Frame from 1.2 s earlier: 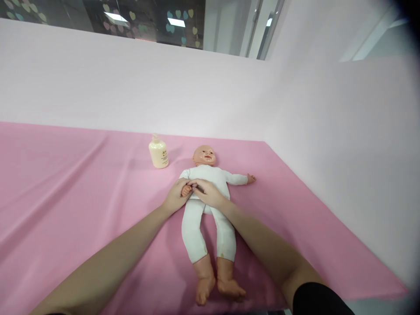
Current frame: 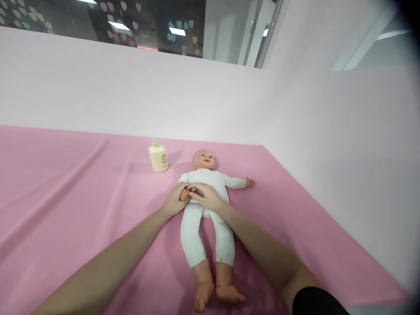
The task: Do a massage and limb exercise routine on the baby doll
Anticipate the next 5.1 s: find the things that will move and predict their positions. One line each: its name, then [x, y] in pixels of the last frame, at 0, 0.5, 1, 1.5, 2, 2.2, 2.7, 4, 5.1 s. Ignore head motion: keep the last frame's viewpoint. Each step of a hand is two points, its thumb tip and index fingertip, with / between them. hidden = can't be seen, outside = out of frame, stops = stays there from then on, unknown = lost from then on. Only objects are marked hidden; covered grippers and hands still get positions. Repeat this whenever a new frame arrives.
left hand: [193, 194]/[193, 190] [193, 194]/[193, 191] [193, 195]/[192, 190] [189, 192]/[195, 187] [189, 191]/[196, 188] [188, 189]/[193, 188] [183, 190]/[191, 189] [178, 181]/[180, 180] [171, 176]/[170, 172]
right hand: [190, 194]/[185, 189] [191, 197]/[184, 190] [190, 196]/[183, 189] [190, 193]/[188, 199] [190, 193]/[189, 198] [190, 194]/[189, 199] [190, 194]/[186, 199] stops

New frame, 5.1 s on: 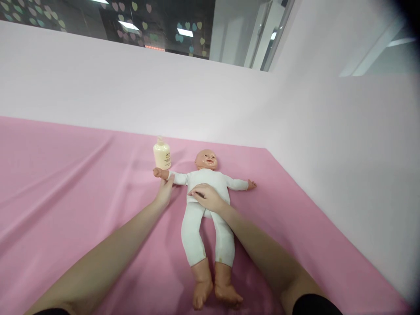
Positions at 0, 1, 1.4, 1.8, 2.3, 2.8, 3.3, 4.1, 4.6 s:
left hand: [174, 174]/[173, 170] [196, 209]/[204, 212] [204, 235]/[210, 249] [208, 203]/[217, 206] [206, 216]/[213, 221] [205, 215]/[215, 219] [216, 226]/[215, 216] [216, 234]/[214, 210] [215, 227]/[213, 220]
right hand: [192, 194]/[187, 199] [202, 186]/[200, 178] [202, 193]/[198, 187] unknown

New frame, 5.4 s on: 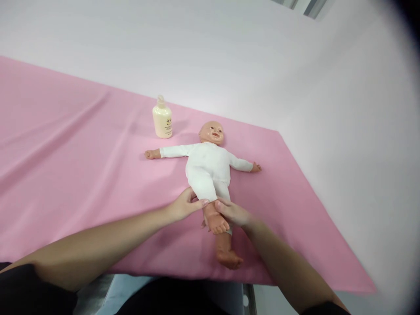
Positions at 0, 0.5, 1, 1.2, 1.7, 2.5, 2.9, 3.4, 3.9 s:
right hand: [215, 202]/[199, 205] [211, 219]/[196, 202] [210, 211]/[198, 187] [210, 216]/[199, 184] [209, 218]/[198, 188] [212, 247]/[200, 183] [208, 235]/[202, 183] [209, 207]/[202, 183] [205, 235]/[208, 181]

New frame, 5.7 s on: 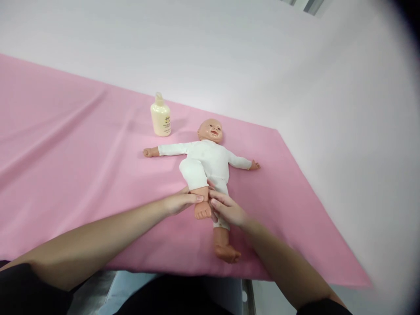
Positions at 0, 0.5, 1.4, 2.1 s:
left hand: [205, 199]/[216, 188] [192, 171]/[208, 181] [194, 179]/[187, 165] [198, 200]/[202, 208]
right hand: [209, 202]/[196, 196] [217, 190]/[213, 185] [227, 181]/[216, 186] [233, 235]/[205, 222]

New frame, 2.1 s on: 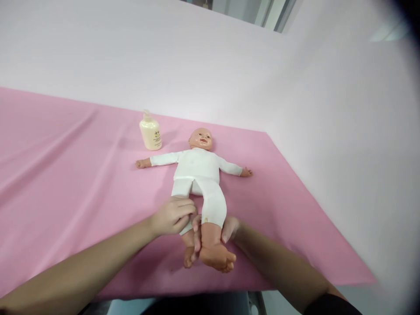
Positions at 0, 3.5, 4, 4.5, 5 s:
left hand: [189, 212]/[195, 219] [208, 253]/[213, 236] [207, 244]/[218, 226] [201, 254]/[206, 241] [201, 265]/[206, 247]
right hand: [225, 244]/[198, 234] [204, 219]/[193, 214] unknown

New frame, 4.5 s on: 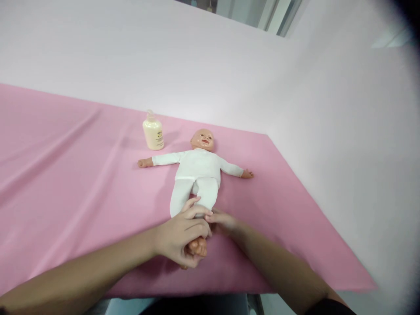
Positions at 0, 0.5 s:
left hand: [201, 255]/[206, 242] [201, 266]/[206, 247]

